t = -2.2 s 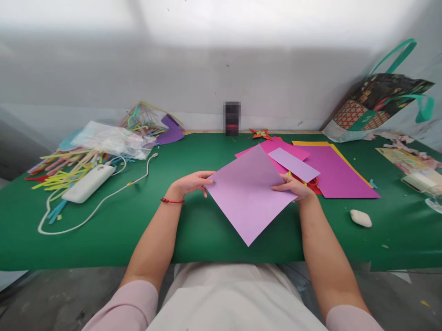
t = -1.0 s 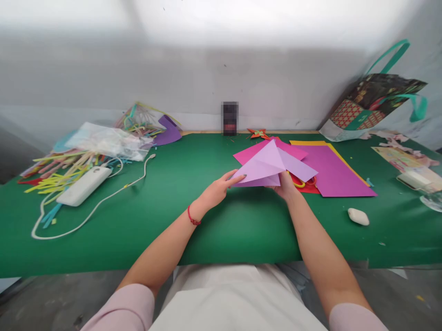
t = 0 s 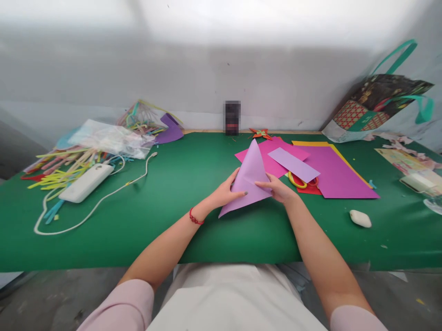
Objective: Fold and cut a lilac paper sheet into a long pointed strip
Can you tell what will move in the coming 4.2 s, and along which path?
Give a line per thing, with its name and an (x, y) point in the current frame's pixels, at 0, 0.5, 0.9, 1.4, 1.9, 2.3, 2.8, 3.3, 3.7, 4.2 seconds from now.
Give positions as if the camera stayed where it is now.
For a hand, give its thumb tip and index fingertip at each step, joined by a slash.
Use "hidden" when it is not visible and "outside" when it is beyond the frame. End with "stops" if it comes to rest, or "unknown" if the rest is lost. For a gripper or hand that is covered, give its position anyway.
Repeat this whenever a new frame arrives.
large lilac square paper sheet: (250, 181) (235, 169) (239, 173) (237, 183) (241, 182) (249, 184) (250, 184) (252, 210) (248, 203) (239, 178)
left hand: (246, 192)/(240, 168) (234, 176)/(227, 163) (240, 180)/(234, 167) (240, 181)/(237, 176) (234, 174)/(235, 176) (238, 178)/(236, 176) (239, 179)/(236, 177) (235, 178)/(236, 186) (243, 188)/(237, 193) (229, 171)/(227, 179)
right hand: (255, 183)/(252, 175) (253, 170)/(248, 172) (249, 171)/(248, 182) (245, 178)/(247, 184) (250, 173)/(249, 176) (255, 174)/(255, 175) (256, 172)/(259, 176) (249, 190)/(253, 192) (252, 177)/(251, 184) (257, 168)/(248, 172)

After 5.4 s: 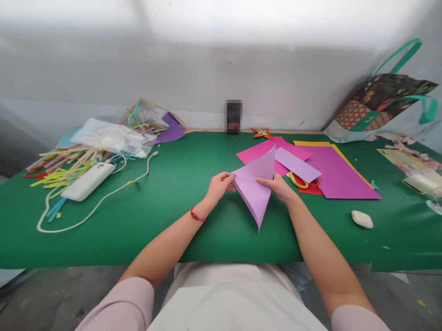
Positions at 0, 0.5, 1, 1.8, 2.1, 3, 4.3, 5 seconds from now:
large lilac square paper sheet: (255, 183) (254, 179) (254, 179) (259, 183) (260, 184) (256, 180) (249, 175) (250, 176)
left hand: (236, 175)/(235, 179) (233, 175)/(232, 177) (233, 176)/(233, 170) (241, 180)/(241, 171) (241, 179)/(241, 172) (238, 175)/(237, 174) (230, 169)/(228, 169) (231, 170)/(228, 169)

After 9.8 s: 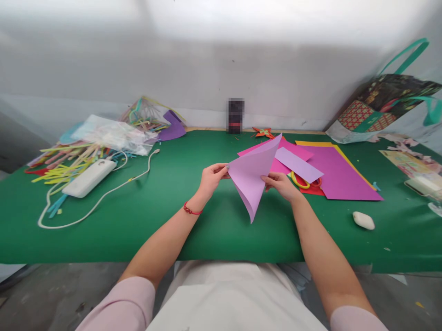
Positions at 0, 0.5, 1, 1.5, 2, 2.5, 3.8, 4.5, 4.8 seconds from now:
large lilac square paper sheet: (252, 175) (252, 175) (253, 177) (254, 178) (253, 180) (255, 184) (254, 179) (256, 188) (256, 188)
left hand: (231, 167)/(230, 167) (231, 167)/(230, 167) (233, 168)/(231, 168) (233, 169)/(231, 169) (234, 170)/(232, 170) (236, 172)/(233, 172) (233, 170)/(231, 170) (237, 174)/(236, 174) (237, 174)/(235, 174)
right hand: (260, 178)/(256, 178) (262, 177)/(264, 183) (263, 175)/(266, 183) (264, 174)/(266, 181) (267, 169)/(268, 177) (274, 165)/(267, 173) (266, 168)/(273, 186) (276, 162)/(276, 175) (273, 164)/(275, 175)

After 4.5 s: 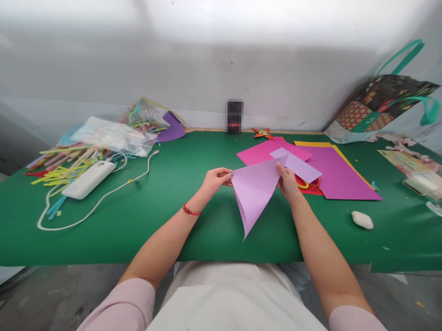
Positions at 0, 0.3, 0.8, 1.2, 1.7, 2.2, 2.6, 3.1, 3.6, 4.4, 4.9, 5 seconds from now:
right hand: (275, 163)/(275, 175) (272, 164)/(274, 175) (278, 162)/(277, 172) (276, 164)/(279, 172) (280, 162)/(280, 172) (281, 162)/(281, 171) (284, 160)/(282, 171) (289, 158)/(276, 162) (289, 158)/(278, 162) (293, 160)/(282, 165) (293, 157)/(281, 163) (296, 157)/(282, 163)

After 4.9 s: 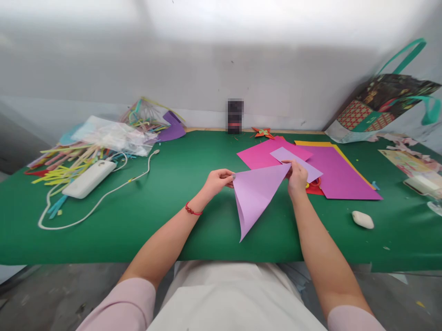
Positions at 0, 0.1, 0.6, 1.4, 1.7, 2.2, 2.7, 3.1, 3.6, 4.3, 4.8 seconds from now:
large lilac square paper sheet: (256, 192) (256, 192) (254, 188) (257, 191) (258, 192) (257, 192) (257, 192) (257, 190) (254, 180) stops
left hand: (238, 177)/(235, 178) (238, 177)/(235, 178) (235, 176)/(234, 175) (237, 178)/(236, 178) (238, 179)/(237, 179) (238, 179)/(236, 179) (238, 179)/(236, 179) (238, 177)/(236, 177) (234, 171)/(231, 172) stops
right hand: (294, 157)/(282, 163) (296, 156)/(282, 163) (283, 159)/(278, 167) (288, 159)/(283, 169) (291, 158)/(281, 166) (290, 157)/(280, 164) (292, 157)/(282, 165) (293, 156)/(278, 162) (259, 174)/(264, 184) (260, 173)/(263, 181) (259, 174)/(259, 184)

